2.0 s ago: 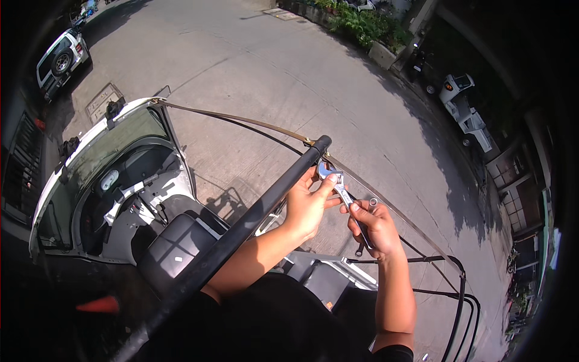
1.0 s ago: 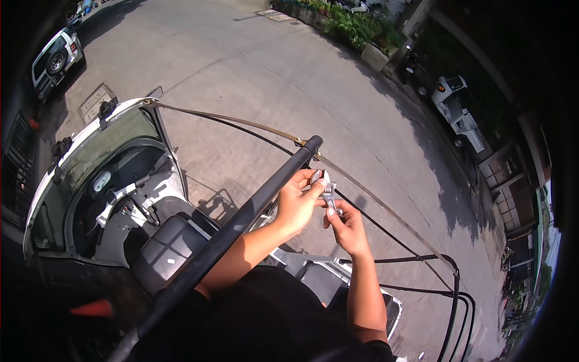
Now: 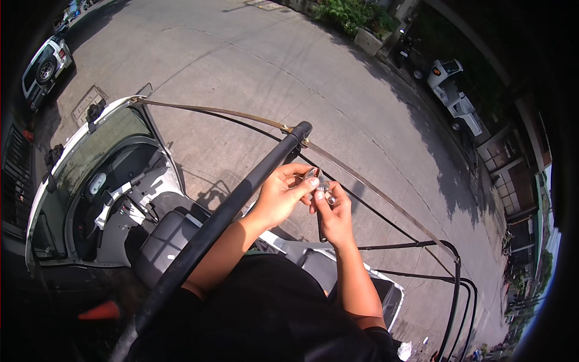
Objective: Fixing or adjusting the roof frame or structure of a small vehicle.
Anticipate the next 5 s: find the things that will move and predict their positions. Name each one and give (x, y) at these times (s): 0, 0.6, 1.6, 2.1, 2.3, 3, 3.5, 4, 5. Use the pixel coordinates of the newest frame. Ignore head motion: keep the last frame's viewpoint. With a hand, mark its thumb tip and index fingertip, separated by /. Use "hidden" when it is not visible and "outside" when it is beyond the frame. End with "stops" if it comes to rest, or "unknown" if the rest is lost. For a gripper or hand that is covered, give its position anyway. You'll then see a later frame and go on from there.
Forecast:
silver adjustable wrench: (322, 201) (321, 198) (322, 181) (320, 181) (322, 184) (348, 215) (340, 163) (332, 162) (349, 155)
slim box-end wrench: (331, 201) (332, 197) (329, 194) (322, 198) (322, 201) (379, 226) (354, 171) (351, 173) (367, 157)
left hand: (316, 179)/(318, 172) (312, 172)/(313, 167) (308, 164)/(307, 149) (310, 163)/(311, 157) (311, 164)/(312, 154) (315, 199)/(323, 174) (310, 185)/(310, 173) (321, 155)/(331, 164) (268, 109)/(263, 113)
right hand: (317, 190)/(316, 188) (318, 183)/(312, 190) (315, 159)/(311, 173) (320, 160)/(311, 165) (321, 163)/(313, 166) (353, 220)/(348, 214) (342, 164)/(344, 154) (337, 168)/(339, 156) (337, 147)/(348, 163)

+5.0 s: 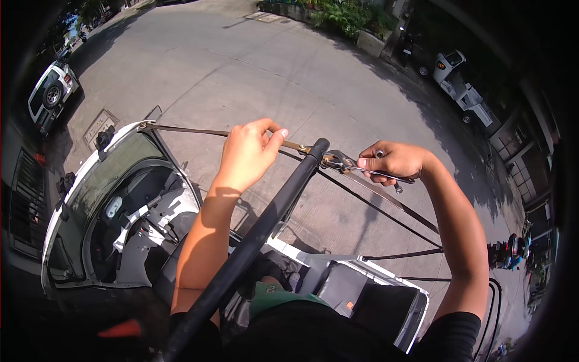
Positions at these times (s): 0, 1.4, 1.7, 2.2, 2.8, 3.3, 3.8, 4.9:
silver adjustable wrench: (369, 170) (349, 160) (351, 155) (350, 110) (305, 102) (295, 101) (290, 107) (294, 112)
slim box-end wrench: (388, 170) (366, 156) (389, 140) (427, 113) (394, 173) (312, 269) (297, 278) hidden
left hand: (282, 129)/(277, 133) (361, 156)/(356, 166) (366, 152)/(356, 163) (348, 112)/(351, 122) (316, 115)/(299, 89) (307, 109)/(295, 90) (297, 109)/(298, 100) (305, 107)/(302, 103)
right hand: (357, 163)/(370, 178) (342, 160)/(372, 174) (345, 159)/(364, 158) (393, 98)/(415, 99) (373, 168)/(384, 172) (314, 273)/(304, 263) (301, 282)/(290, 281) (307, 174)/(310, 164)

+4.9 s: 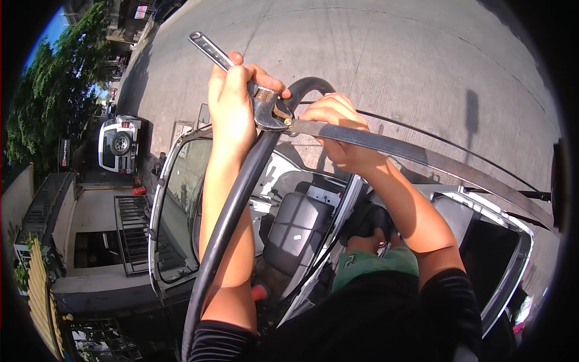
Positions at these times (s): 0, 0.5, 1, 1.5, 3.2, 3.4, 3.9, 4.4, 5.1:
silver adjustable wrench: (240, 78) (242, 73) (243, 71) (241, 71) (243, 70) (247, 68) (137, 139) (354, 249) (355, 189)
slim box-end wrench: hidden hidden hidden (333, 122) (280, 187) (305, 200) (429, 308) (385, 253) (397, 213)
left hand: (245, 65)/(246, 59) (249, 60)/(251, 53) (249, 55)/(251, 48) (248, 55)/(251, 48) (252, 52)/(255, 46) (256, 53)/(258, 46) (123, 141)/(154, 130) (349, 249)/(356, 245) (325, 163)/(334, 143)
right hand: (312, 131)/(304, 120) (311, 131)/(302, 121) (298, 130)/(298, 119) (317, 143)/(314, 128) (292, 178)/(276, 188) (318, 186)/(291, 198) (386, 265)/(386, 244) (370, 247)/(368, 259) (372, 219)/(373, 218)

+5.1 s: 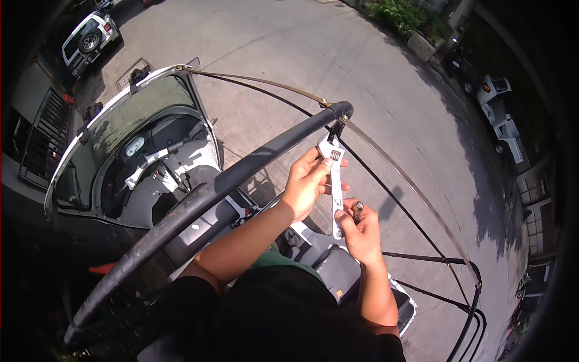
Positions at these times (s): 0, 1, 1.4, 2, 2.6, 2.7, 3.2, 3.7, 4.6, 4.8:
silver adjustable wrench: (336, 186) (359, 170) (360, 172) (361, 174) (362, 175) (362, 175) (364, 173) stops
slim box-end wrench: (357, 213) (397, 191) (414, 150) (359, 103) (356, 101) (356, 101) (368, 145) (380, 121) (380, 145) (390, 130)
left hand: (328, 157)/(336, 150) (343, 130)/(350, 134) (344, 137)/(352, 138) (345, 142)/(356, 138) (345, 144)/(355, 140) (344, 143)/(355, 140) (346, 141)/(357, 135) (344, 142)/(356, 141) (349, 146)/(360, 138) (348, 145)/(360, 136)
right hand: (338, 211)/(336, 212) (395, 189)/(390, 180) (409, 153)/(413, 149) (352, 111)/(355, 110) (350, 114)/(355, 109) (350, 114)/(356, 111) (375, 164)/(366, 137) (374, 124)/(371, 125) (383, 147)/(384, 144) (387, 130)/(390, 126)

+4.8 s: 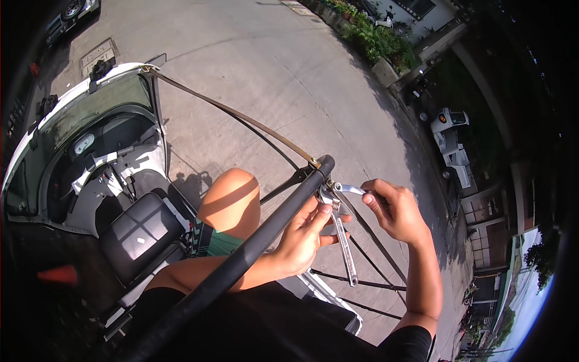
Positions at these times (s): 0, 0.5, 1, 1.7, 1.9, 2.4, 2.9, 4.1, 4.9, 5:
silver adjustable wrench: (341, 233) (340, 231) (343, 229) (342, 234) (326, 235) (309, 240) (320, 240) (324, 262) (330, 243) (335, 240)
slim box-end wrench: (369, 194) (349, 160) (357, 209) (376, 231) (349, 247) (323, 256) (335, 257) (341, 273) (353, 250) (359, 248)
left hand: (328, 205)/(339, 195) (329, 206)/(339, 197) (332, 205)/(341, 199) (333, 210)/(340, 202) (328, 216)/(331, 201) (309, 216)/(309, 209) (320, 220)/(320, 216) (306, 252)/(305, 246) (306, 215)/(312, 210) (311, 214)/(317, 209)
right hand: (367, 193)/(370, 189) (348, 170)/(351, 162) (359, 213)/(360, 211) (356, 235)/(371, 231) (328, 251)/(339, 242) (308, 265)/(311, 264) (323, 265)/(319, 263) (339, 283)/(336, 278) (343, 257)/(332, 257) (347, 255)/(336, 253)

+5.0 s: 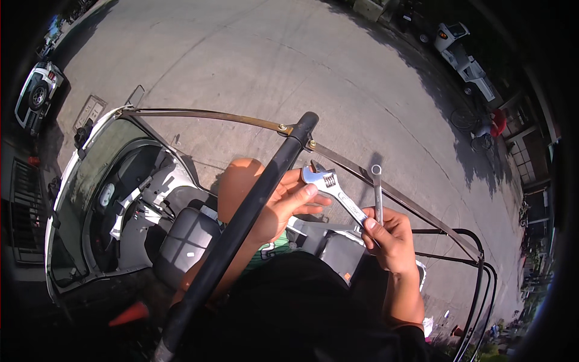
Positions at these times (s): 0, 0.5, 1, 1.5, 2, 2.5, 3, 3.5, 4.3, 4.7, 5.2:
left hand: (310, 184)/(319, 174) (318, 174)/(324, 165) (329, 183)/(327, 166) (322, 175)/(322, 166) (321, 171)/(321, 164) (332, 165)/(332, 172) (330, 166)/(330, 173) (331, 165)/(329, 172) (330, 166)/(330, 168) (332, 167)/(332, 171) (335, 172)/(339, 178)
right hand: (366, 218)/(355, 218) (375, 210)/(361, 209) (364, 225)/(358, 221) (370, 216)/(359, 213) (359, 219)/(346, 213) (365, 218)/(350, 209) (365, 217)/(350, 207) (363, 219)/(349, 208) (358, 229)/(345, 214) stops

